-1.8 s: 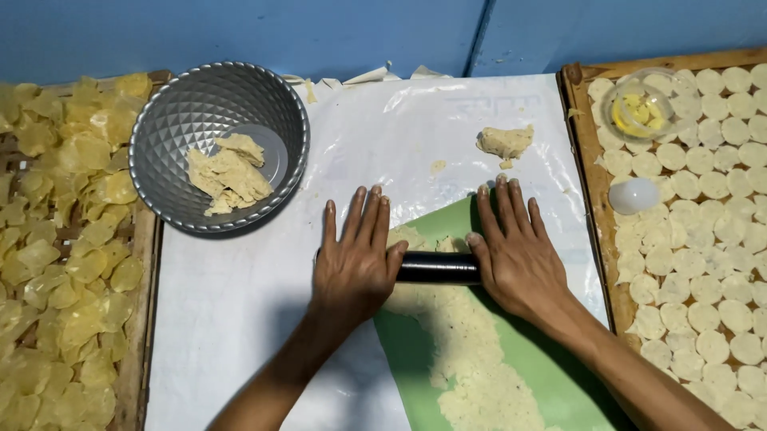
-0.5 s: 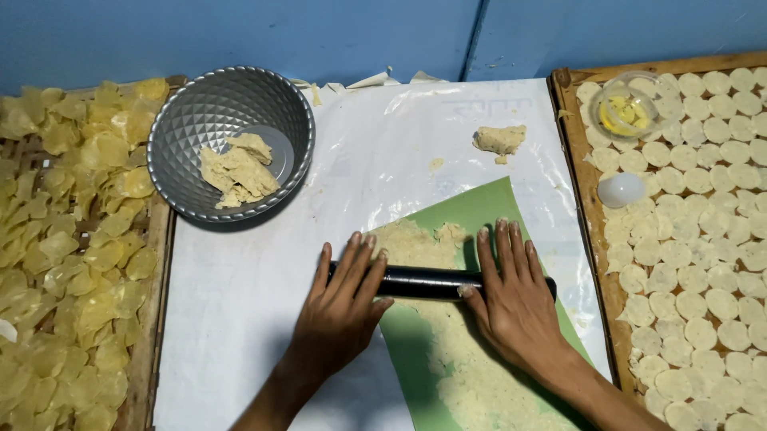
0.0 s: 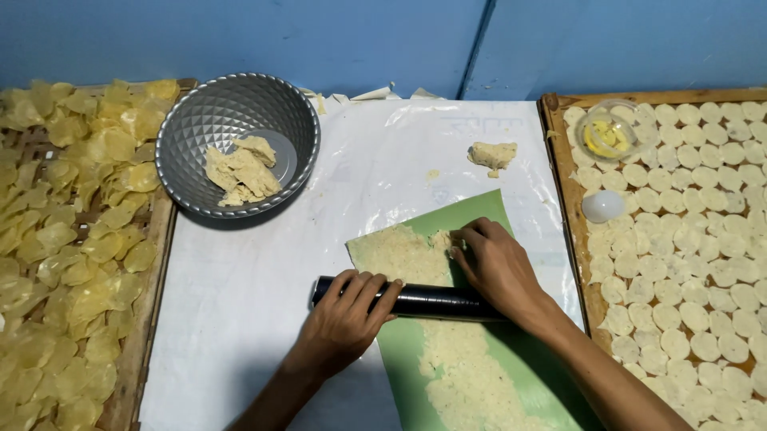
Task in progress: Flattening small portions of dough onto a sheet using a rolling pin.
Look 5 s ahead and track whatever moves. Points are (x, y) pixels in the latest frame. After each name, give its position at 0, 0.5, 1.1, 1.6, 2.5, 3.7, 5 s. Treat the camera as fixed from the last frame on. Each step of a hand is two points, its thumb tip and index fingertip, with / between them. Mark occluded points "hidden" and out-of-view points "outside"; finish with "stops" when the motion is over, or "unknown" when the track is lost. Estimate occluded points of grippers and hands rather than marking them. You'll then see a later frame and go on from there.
black rolling pin: (422, 300) (430, 307) (430, 254) (428, 224) (431, 256) (425, 234) (415, 177)
left hand: (393, 310)/(394, 277) (394, 321)/(393, 286) (406, 278)/(393, 234) (406, 206)/(385, 170) (409, 267)/(389, 225) (407, 211)/(385, 174) (373, 164)/(358, 167)
right hand: (457, 252)/(459, 236) (444, 280)/(438, 266) (451, 251)/(454, 207) (445, 180)/(450, 153) (448, 246)/(456, 203) (434, 205)/(441, 162) (442, 180)/(442, 175)

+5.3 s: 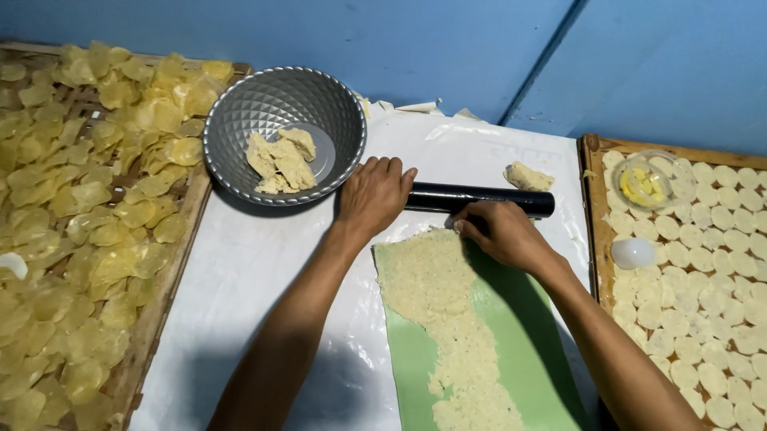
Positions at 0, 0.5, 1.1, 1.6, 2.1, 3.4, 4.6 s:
black rolling pin: (453, 199) (450, 197) (454, 197) (462, 195) (453, 200) (454, 260) (478, 324)
green sheet with flattened dough: (472, 328) (472, 328) (472, 328) (472, 328) (472, 328) (472, 328) (490, 343)
left hand: (413, 172)/(394, 180) (413, 168)/(396, 174) (411, 168)/(395, 175) (417, 167)/(400, 176) (422, 210)/(403, 188) (431, 271)/(409, 228) (437, 336)/(456, 301)
right hand: (460, 226)/(461, 226) (440, 224)/(446, 234) (425, 233)/(430, 244) (432, 213)/(434, 224) (485, 271)/(479, 264) (466, 223)/(468, 191) (507, 236)/(504, 226)

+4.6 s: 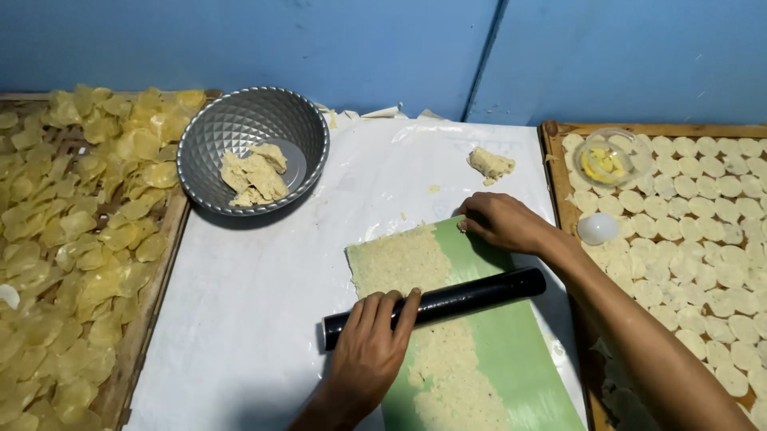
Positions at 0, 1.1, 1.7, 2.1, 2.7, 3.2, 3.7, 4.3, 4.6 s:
black rolling pin: (435, 306) (395, 303) (370, 273) (378, 248) (433, 252) (464, 275) (451, 274) (419, 268) (408, 267)
oblong lump of dough: (490, 164) (486, 159) (471, 247) (471, 248) (475, 262) (493, 277) (492, 272) (478, 261) (473, 274)
left hand: (398, 322)/(412, 286) (369, 331)/(365, 294) (334, 321)/(324, 287) (348, 306)/(331, 271) (418, 313)/(395, 273) (446, 316)/(429, 277) (435, 306)/(420, 268) (414, 269)/(415, 290) (396, 289)/(399, 295)
right hand: (465, 224)/(463, 216) (492, 175)/(502, 151) (484, 261)/(478, 231) (500, 241)/(479, 210) (469, 281)/(494, 266) (477, 286)/(494, 268) (479, 276)/(498, 278) (501, 279)/(499, 258) (493, 293)/(491, 256)

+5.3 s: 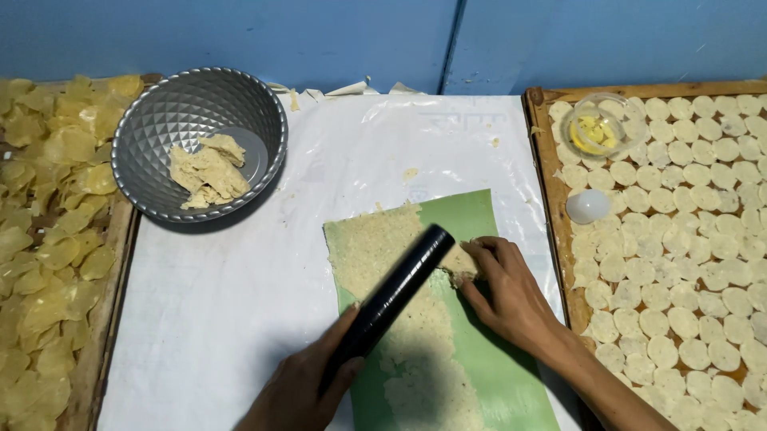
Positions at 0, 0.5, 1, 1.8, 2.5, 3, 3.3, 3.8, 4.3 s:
black rolling pin: (376, 316) (381, 276) (388, 319) (378, 311) (368, 295) (336, 282) (330, 281) (332, 282) (348, 279)
green sheet with flattened dough: (434, 316) (434, 316) (434, 316) (434, 316) (434, 316) (428, 321) (410, 323) stops
oblong lump of dough: (459, 260) (445, 250) (460, 262) (495, 245) (505, 174) (516, 188) stops
small piece of dough: hidden hidden hidden (448, 250) (448, 250) (448, 250) (448, 250) (431, 262) (419, 254)
left hand: (355, 362)/(351, 309) (368, 326)/(358, 279) (378, 365)/(363, 312) (363, 368)/(350, 313) (355, 349)/(339, 301) (323, 349)/(304, 299) (317, 346)/(301, 295) (319, 341)/(302, 293) (331, 316)/(314, 274)
right hand: (461, 281)/(465, 243) (453, 264)/(461, 247) (460, 270)/(453, 243) (499, 254)/(508, 237) (520, 199)/(516, 158) (446, 210)/(452, 205) (448, 201)/(452, 206) (447, 269)/(433, 245) (461, 204)/(450, 187)

